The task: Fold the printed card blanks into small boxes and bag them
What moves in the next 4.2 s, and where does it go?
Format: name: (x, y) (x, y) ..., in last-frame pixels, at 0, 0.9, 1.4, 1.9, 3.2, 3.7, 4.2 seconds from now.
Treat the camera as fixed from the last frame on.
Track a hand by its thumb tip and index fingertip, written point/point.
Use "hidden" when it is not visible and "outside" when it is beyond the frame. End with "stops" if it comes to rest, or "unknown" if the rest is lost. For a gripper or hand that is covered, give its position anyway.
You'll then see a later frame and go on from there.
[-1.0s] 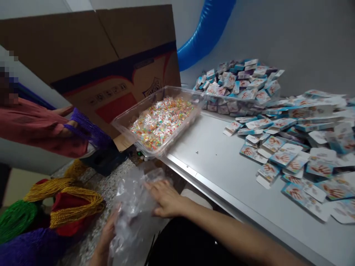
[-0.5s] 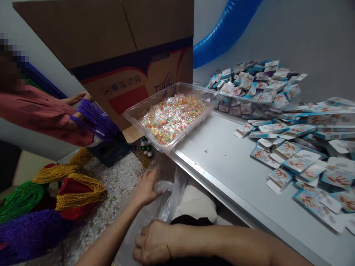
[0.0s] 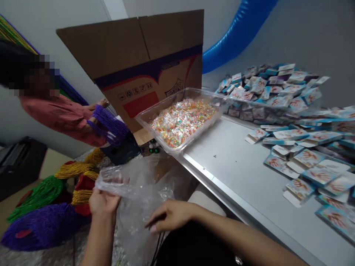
clear plastic bag: (139, 203) (130, 199) (124, 217) (129, 189) (119, 220) (110, 233) (153, 221)
right hand: (155, 217)/(150, 213) (157, 202)/(154, 203) (155, 180)/(151, 172) (166, 186)/(171, 192) (145, 200)/(151, 192) (159, 188)/(160, 194) (157, 201)/(162, 209)

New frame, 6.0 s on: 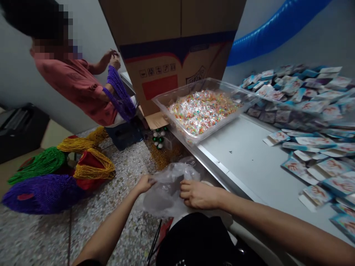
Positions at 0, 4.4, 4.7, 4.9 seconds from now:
clear plastic bag: (168, 191) (180, 166) (174, 171) (175, 169)
right hand: (187, 201)/(191, 202) (191, 182)/(189, 184) (191, 181)/(188, 182) (195, 182)/(190, 179)

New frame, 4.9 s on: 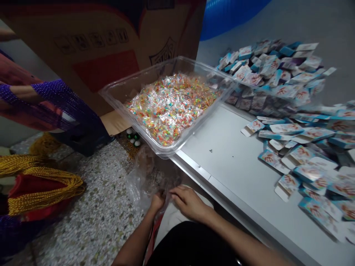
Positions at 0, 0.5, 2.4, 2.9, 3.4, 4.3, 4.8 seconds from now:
clear plastic bag: (151, 181) (206, 163) stops
handful of colorful bead packets: hidden hidden hidden hidden hidden (346, 166) outside
left hand: (165, 190)/(164, 188) (160, 191)/(160, 186) (248, 114)/(250, 103) unknown
right hand: (174, 198)/(168, 194) (257, 249)/(241, 233) outside outside outside outside (338, 183)/(314, 173)

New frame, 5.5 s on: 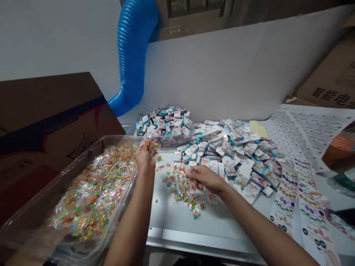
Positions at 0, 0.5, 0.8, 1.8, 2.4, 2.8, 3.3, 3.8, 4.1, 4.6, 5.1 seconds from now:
small bunch of bead packets: (150, 148) (173, 158) (181, 168) hidden (201, 153) hidden hidden hidden hidden hidden hidden
small clear bead packet: hidden hidden hidden (187, 199) (188, 200) (175, 194) (195, 234) (204, 259) (179, 212) (181, 210) (175, 200)
left hand: (150, 140)/(151, 140) (174, 155)/(172, 155) (189, 172)/(186, 177) (187, 188)/(188, 197) (190, 192)/(190, 203) (181, 190)/(180, 196) (192, 236)/(189, 253) (196, 240)/(196, 258) (179, 200)/(183, 219) (185, 200)/(182, 215) (176, 194)/(177, 204)
right hand: (185, 171)/(189, 177) (175, 166)/(176, 171) (183, 159)/(181, 166) unknown

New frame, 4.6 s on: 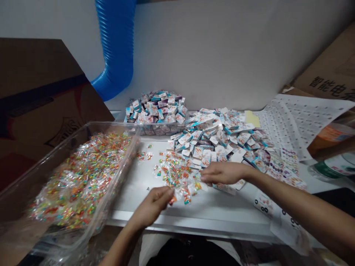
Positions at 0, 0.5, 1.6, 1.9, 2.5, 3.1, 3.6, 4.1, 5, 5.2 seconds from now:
handful of colorful bead packets: hidden hidden hidden hidden hidden (104, 176) (125, 144) (164, 169) hidden hidden
small clear bead packet: (172, 199) (166, 189) hidden hidden hidden hidden hidden hidden hidden hidden
left hand: (176, 189)/(173, 204) (167, 184)/(168, 193) (86, 140)/(80, 136) (99, 178)/(90, 179) (89, 161)/(89, 161) (112, 177)/(112, 176) (132, 149)/(133, 143) (161, 158)/(155, 148) unknown
right hand: (198, 189)/(207, 196) (199, 170)/(201, 175) (170, 161)/(168, 160) (173, 170)/(172, 171) (178, 174)/(177, 176) (181, 178)/(178, 180) (183, 185)/(180, 186) (187, 189)/(186, 189) (248, 199)/(239, 191) (293, 198)/(283, 192)

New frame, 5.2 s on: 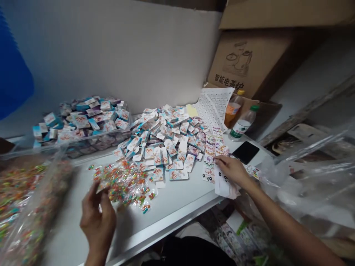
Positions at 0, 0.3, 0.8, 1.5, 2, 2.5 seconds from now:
printed sticker strip: (209, 159) (209, 159) (211, 150) (170, 229) (162, 225) (160, 234)
left hand: (115, 197)/(104, 186) (152, 213)/(150, 198) (160, 218)/(162, 205) (174, 210)/(177, 207) (163, 224)/(168, 219) (158, 227)/(163, 222)
right hand: (218, 160)/(214, 159) (223, 149)/(223, 142) (214, 137)/(216, 137) (175, 196)/(168, 194) (161, 213)/(158, 212) (156, 217)/(158, 216)

